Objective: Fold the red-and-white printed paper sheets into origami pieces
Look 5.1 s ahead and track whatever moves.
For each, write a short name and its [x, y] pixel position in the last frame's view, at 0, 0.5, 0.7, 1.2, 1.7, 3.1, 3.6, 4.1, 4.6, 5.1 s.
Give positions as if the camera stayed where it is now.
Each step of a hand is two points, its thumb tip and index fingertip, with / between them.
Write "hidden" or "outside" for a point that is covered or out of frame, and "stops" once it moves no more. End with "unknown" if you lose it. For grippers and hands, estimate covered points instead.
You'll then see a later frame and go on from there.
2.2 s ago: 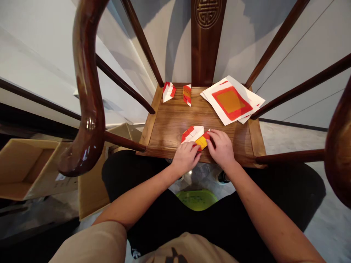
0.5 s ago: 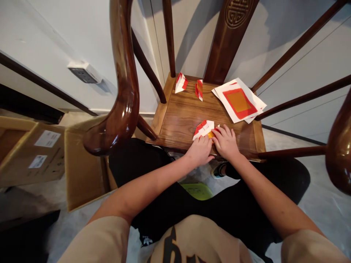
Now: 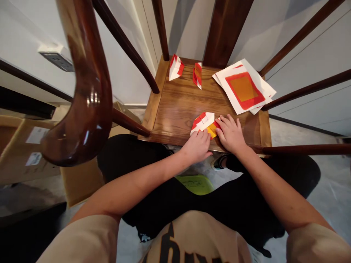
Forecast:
left hand: [212, 153]/[210, 135] [198, 125]/[194, 123] [196, 122]/[195, 121] [201, 133]/[199, 129] [204, 137]/[199, 128] [195, 127]/[192, 125] [204, 128]/[202, 122] [206, 134]/[205, 129] [205, 134]/[206, 130] [207, 137]/[206, 131]
right hand: [216, 130]/[216, 120] [216, 130]/[215, 121] [218, 130]/[216, 121] [208, 132]/[201, 123] [202, 132]/[201, 121] [208, 126]/[211, 113] [226, 117]/[224, 106] [217, 122]/[214, 115] [207, 134]/[208, 123] [210, 133]/[206, 120]

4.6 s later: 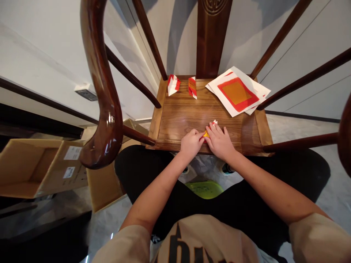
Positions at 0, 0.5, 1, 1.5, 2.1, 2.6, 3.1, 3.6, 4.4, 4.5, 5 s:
red, gold and white folded origami piece: [207, 134] [206, 136] [206, 136] [208, 136] [200, 130] [205, 134] [202, 138] [208, 133] [217, 129] stops
red, gold and white folded origami piece: [192, 87] [192, 87] [192, 87] [192, 87] [192, 87] [192, 87] [192, 87] [192, 87] [185, 94] [183, 100] [211, 131]
left hand: [204, 138]/[205, 134] [206, 140]/[205, 135] [208, 142]/[204, 135] [209, 154]/[208, 142] [192, 138]/[193, 135] [201, 142]/[203, 144] [199, 142]/[202, 145] [203, 133]/[205, 136] [186, 93]/[184, 94] [184, 99]/[183, 99] [211, 136]/[213, 129]

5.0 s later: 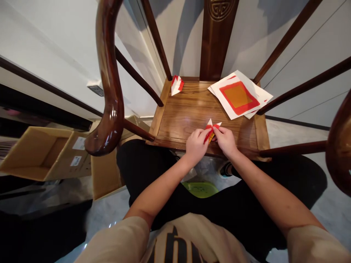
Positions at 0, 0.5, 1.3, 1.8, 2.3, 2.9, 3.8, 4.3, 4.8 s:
red, gold and white folded origami piece: [214, 132] [215, 127] [211, 133] [215, 130] [210, 134] [207, 138] [209, 130] [212, 126] [211, 127]
red, gold and white folded origami piece: [208, 131] [209, 131] [203, 128] [208, 131] [207, 135] [204, 137] [213, 129] [215, 124] [214, 126]
red and white folded origami bundle: [177, 85] [177, 85] [177, 85] [177, 85] [177, 85] [177, 85] [176, 83] [187, 84] [191, 88]
left hand: [207, 137]/[210, 130] [209, 140]/[210, 134] [201, 133]/[203, 131] [205, 135]/[205, 134] [205, 137]/[204, 132] [206, 135]/[207, 135] [178, 88]/[171, 84] [187, 89]/[183, 85] [189, 93]/[191, 88]
right hand: [212, 126]/[210, 132] [211, 127]/[210, 131] [215, 123]/[213, 128] [217, 122]/[210, 127] [212, 125]/[207, 128] [207, 130]/[204, 130] [213, 125]/[212, 131] [216, 121]/[215, 127] [215, 122]/[213, 127]

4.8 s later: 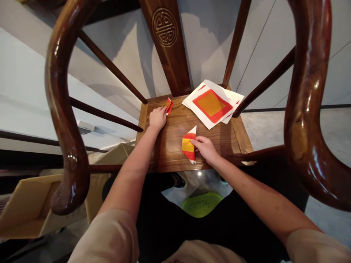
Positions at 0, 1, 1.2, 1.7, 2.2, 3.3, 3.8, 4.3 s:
red, gold and white folded origami piece: [189, 145] [184, 163] [184, 163] [187, 156] [192, 143] [189, 149] [190, 157] [190, 155]
red, gold and white folded origami piece: [189, 145] [184, 164] [183, 163] [187, 156] [192, 143] [188, 148] [188, 156] [188, 154]
red and white folded origami bundle: [168, 107] [173, 150] [172, 151] [174, 152] [171, 172] [180, 149] [177, 154] [178, 155]
left hand: [165, 113]/[167, 108] [172, 148]/[172, 147] [172, 148]/[173, 146] [179, 159]/[178, 148] [169, 176]/[172, 169] [184, 148]/[185, 139] [183, 154]/[187, 148] [187, 156]/[191, 155]
right hand: [190, 140]/[192, 144] [183, 158]/[185, 160] [182, 157]/[185, 159] [185, 150]/[188, 152] [194, 138]/[197, 141] [187, 142]/[187, 145] [184, 147]/[185, 146] [186, 145]/[186, 146]

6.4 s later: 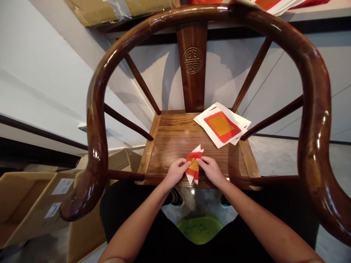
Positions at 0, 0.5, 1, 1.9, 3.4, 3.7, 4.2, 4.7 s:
red, gold and white folded origami piece: [195, 164] [169, 118] [167, 117] [172, 121] stops
red, gold and white folded origami piece: [194, 164] [169, 118] [167, 117] [170, 120] stops
red and white folded origami bundle: [193, 164] [167, 118] stops
white paper sheet with red and gold square: [221, 126] [221, 126] [221, 126] [221, 124] [202, 156] [199, 160] [197, 167] [199, 164]
left hand: [191, 161]/[188, 165] [169, 115]/[167, 119] [170, 112]/[167, 110] [215, 139]/[215, 137] [185, 169]/[184, 166] [185, 171]/[185, 167] [181, 180]/[182, 175] [183, 170]/[177, 176]
right hand: [197, 159]/[194, 161] [196, 161]/[192, 158] [196, 161]/[192, 160] [196, 161]/[193, 165] [213, 162]/[214, 155] [210, 166]/[217, 150] [208, 174]/[209, 166] [211, 167]/[216, 155]

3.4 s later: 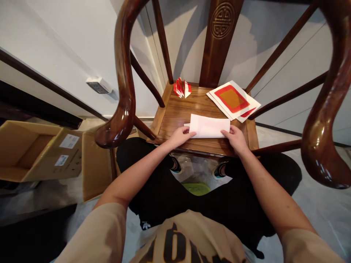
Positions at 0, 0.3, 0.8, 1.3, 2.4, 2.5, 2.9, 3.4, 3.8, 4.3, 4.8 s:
white paper sheet with red and gold square: [210, 127] [207, 130] [204, 134] [206, 134] [204, 133] [204, 133] [204, 133] [204, 133] [204, 133] [204, 134] [212, 140]
left hand: [195, 134]/[194, 133] [196, 135]/[194, 133] [191, 141]/[191, 139] [192, 135]/[186, 140] [191, 134]/[186, 138] [191, 134]/[186, 138] [190, 134]/[186, 136] [190, 135]/[191, 126] [190, 133]/[192, 128] [198, 129]/[197, 123] [201, 141]/[199, 130]
right hand: [221, 131]/[222, 127] [219, 134]/[226, 123] [217, 139]/[217, 134] [219, 136]/[224, 127] [218, 134]/[219, 130] [218, 134]/[219, 131] [218, 134]/[219, 131] [218, 134]/[219, 131] [217, 134]/[219, 131] [220, 133]/[220, 130] [221, 138]/[222, 138]

